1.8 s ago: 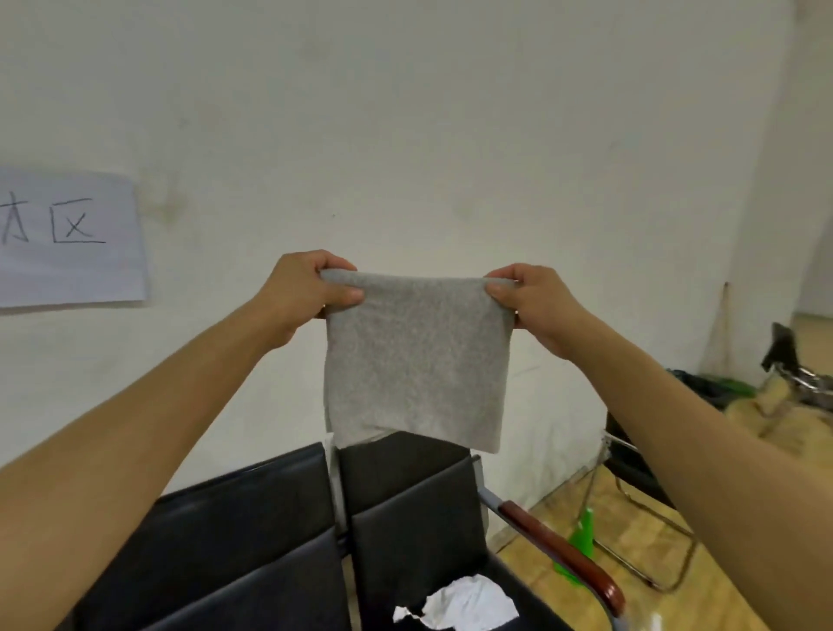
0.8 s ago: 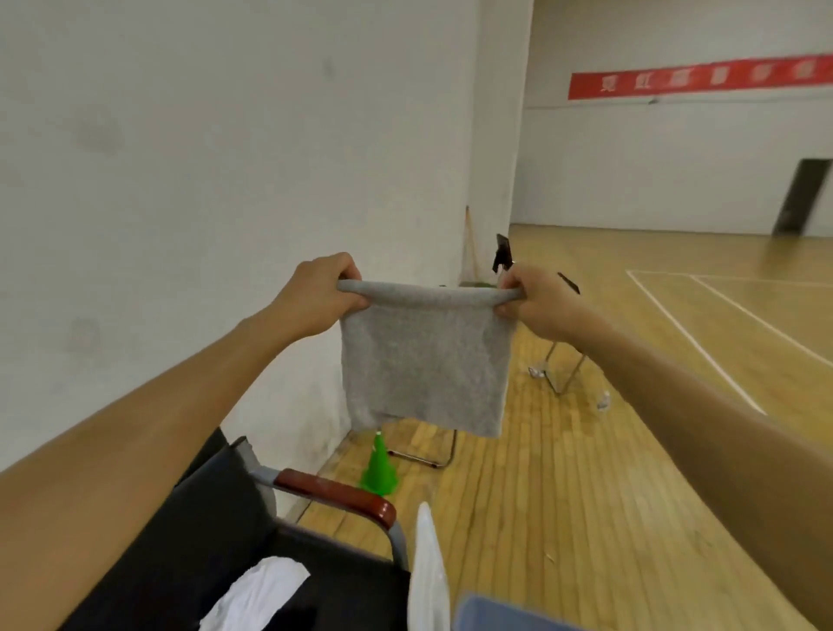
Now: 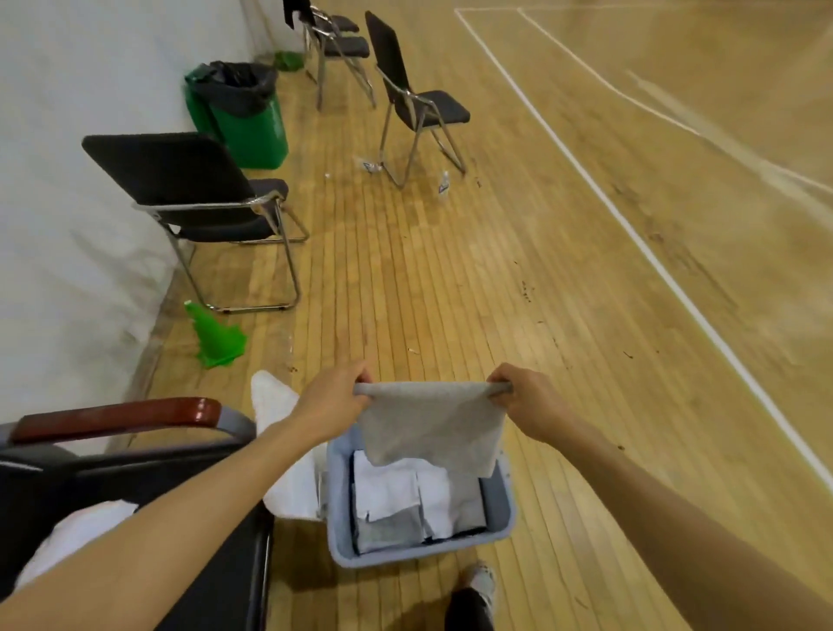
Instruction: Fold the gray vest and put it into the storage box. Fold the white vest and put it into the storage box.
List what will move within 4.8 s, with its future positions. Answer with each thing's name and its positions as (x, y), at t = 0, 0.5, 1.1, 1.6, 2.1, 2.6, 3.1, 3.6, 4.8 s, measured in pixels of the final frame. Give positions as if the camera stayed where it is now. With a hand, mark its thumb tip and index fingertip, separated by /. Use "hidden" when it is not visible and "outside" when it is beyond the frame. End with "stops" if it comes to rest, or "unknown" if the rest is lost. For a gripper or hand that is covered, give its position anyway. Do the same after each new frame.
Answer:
folded gray vest: (432, 424) (444, 458) (452, 505) (452, 482) (440, 458) (440, 467) (414, 438) hidden hidden
white vest: (75, 536) (75, 536) (75, 536) (75, 536) (75, 536) (75, 536) (75, 536) (75, 536) outside
left hand: (364, 397)/(369, 394) (413, 495)/(418, 473) (426, 515)/(428, 513) (421, 485)/(424, 484) (414, 452)/(412, 443) (437, 490)/(431, 449) (397, 460)/(382, 418) (153, 579)/(108, 545) outside
right hand: (495, 389)/(487, 386) (481, 466)/(473, 464) (483, 506)/(477, 504) (485, 477)/(478, 474) (462, 435)/(460, 424) (446, 485)/(442, 446) (417, 442)/(408, 408) (190, 496)/(169, 464) outside

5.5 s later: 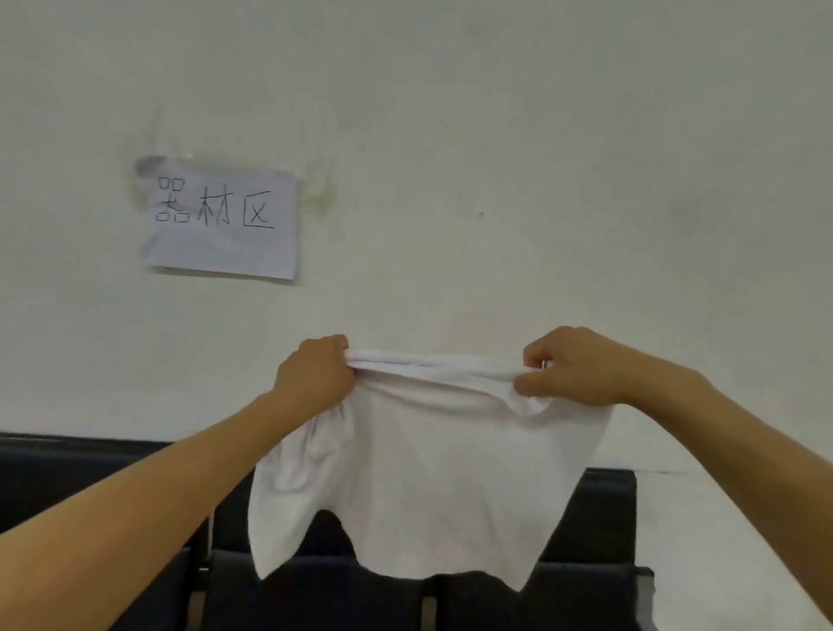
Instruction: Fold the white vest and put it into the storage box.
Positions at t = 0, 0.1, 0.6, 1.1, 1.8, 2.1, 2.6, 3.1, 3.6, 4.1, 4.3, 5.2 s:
white vest: (429, 462) (390, 442) (353, 424) (273, 372) (245, 382) (263, 399) (237, 401) (224, 393) (205, 394) (213, 425) (208, 427) (229, 454)
left hand: (336, 362)/(341, 367) (307, 349)/(311, 352) (194, 270)/(200, 273) (250, 181)/(255, 178) (193, 341)/(230, 344) (197, 301)/(210, 306) (174, 258)/(183, 256) (145, 247)/(146, 243) (103, 247)/(116, 252) (63, 266)/(69, 273) (61, 273)/(65, 275) (67, 299)/(50, 304)
right hand: (511, 382)/(547, 384) (488, 368)/(521, 358) (432, 320)/(407, 329) (207, 321)/(229, 304) (259, 314)/(233, 294) (306, 337)/(287, 330) (321, 347)/(326, 351) (308, 303)/(310, 325) (326, 317)/(317, 329) (344, 325)/(345, 343) (352, 328)/(356, 340) (386, 320)/(380, 318)

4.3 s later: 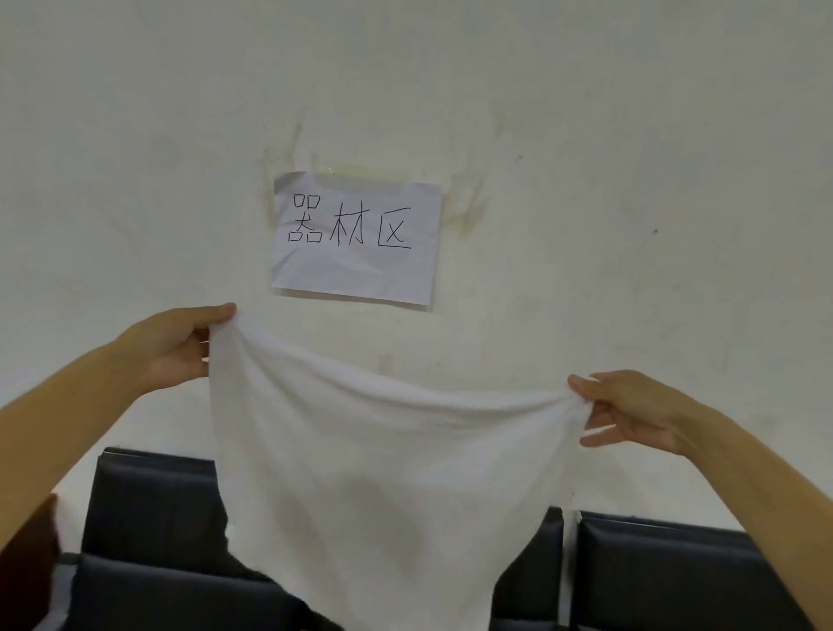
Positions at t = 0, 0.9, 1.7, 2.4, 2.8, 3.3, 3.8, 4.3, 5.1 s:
white vest: (391, 494) (419, 538) (391, 568) (412, 533) (264, 606) (212, 589) (349, 563) (342, 474) (348, 515)
left hand: (241, 313)/(245, 315) (249, 343)/(237, 351) (225, 359)/(240, 340) (248, 375)/(236, 380) (289, 433)/(281, 444) (264, 398)/(255, 404) (354, 385)/(338, 391) (310, 256)/(307, 265) (204, 354)/(199, 363)
right hand: (564, 384)/(562, 397) (629, 381)/(614, 377) (644, 396)/(621, 381) (614, 432)/(635, 460) (548, 516)/(549, 527) (305, 549)/(328, 533) (383, 445)/(394, 457) (429, 484)/(429, 493) (540, 455)/(547, 484)

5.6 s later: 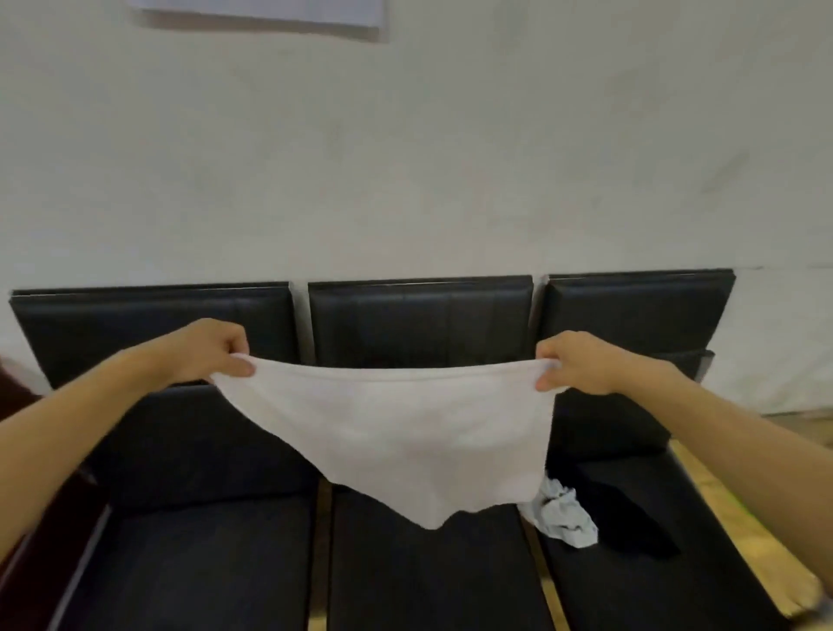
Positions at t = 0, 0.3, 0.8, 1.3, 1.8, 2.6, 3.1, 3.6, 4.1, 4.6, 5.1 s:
white vest: (410, 432) (408, 467) (429, 455) (432, 606) (437, 613) (428, 589) outside outside outside outside outside
left hand: (250, 368)/(242, 368) (299, 423)/(295, 420) (333, 465)/(346, 458) outside (368, 581)/(369, 569) (353, 527)/(355, 520) (366, 620)/(365, 615) outside outside outside (396, 624)/(376, 613)
right hand: (531, 385)/(543, 381) (519, 400)/(523, 398) (538, 453)/(520, 445) outside (486, 568)/(473, 552) (475, 509)/(475, 503) (506, 595)/(503, 593) outside outside (447, 609)/(436, 579) (445, 617)/(462, 610)

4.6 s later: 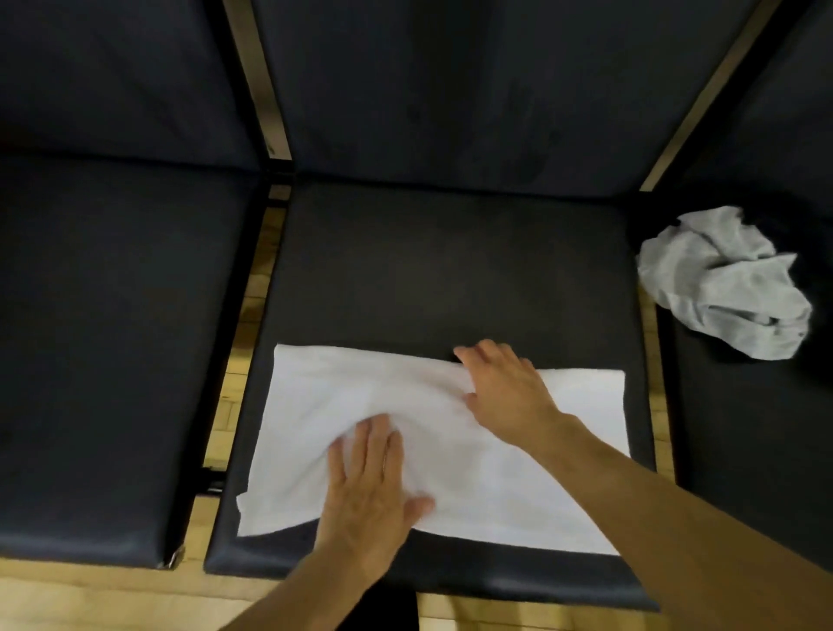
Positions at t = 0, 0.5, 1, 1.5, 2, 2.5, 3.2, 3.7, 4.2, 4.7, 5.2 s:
white vest: (436, 449) (421, 409) (421, 413) hidden hidden hidden hidden hidden hidden hidden hidden
left hand: (431, 491)/(394, 419) (371, 385)/(340, 362) (385, 376)/(378, 363) unknown
right hand: (467, 386)/(457, 339) (460, 395)/(493, 392) (476, 392)/(488, 393) unknown

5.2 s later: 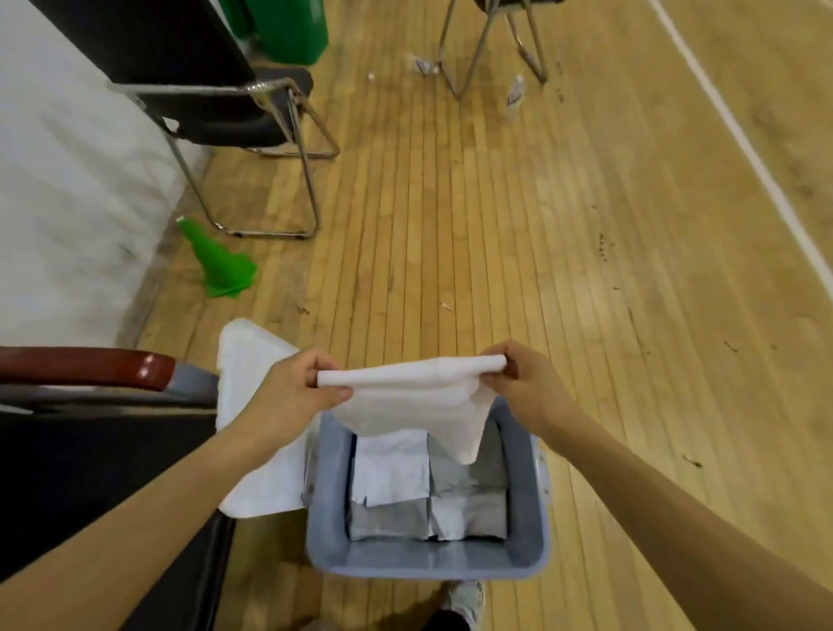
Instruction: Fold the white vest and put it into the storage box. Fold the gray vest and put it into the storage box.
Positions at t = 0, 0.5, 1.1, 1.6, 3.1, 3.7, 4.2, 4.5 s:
white vest: (413, 401) (393, 503) (389, 536) (391, 499) (310, 476) hidden hidden hidden
left hand: (349, 392)/(339, 385) (355, 508)/(355, 505) (352, 530)/(354, 526) (376, 496)/(381, 470) (271, 428)/(244, 376) outside outside outside
right hand: (486, 374)/(480, 371) (429, 511)/(426, 510) (422, 525)/(419, 525) (402, 494)/(395, 472) (280, 423)/(278, 366) outside outside outside

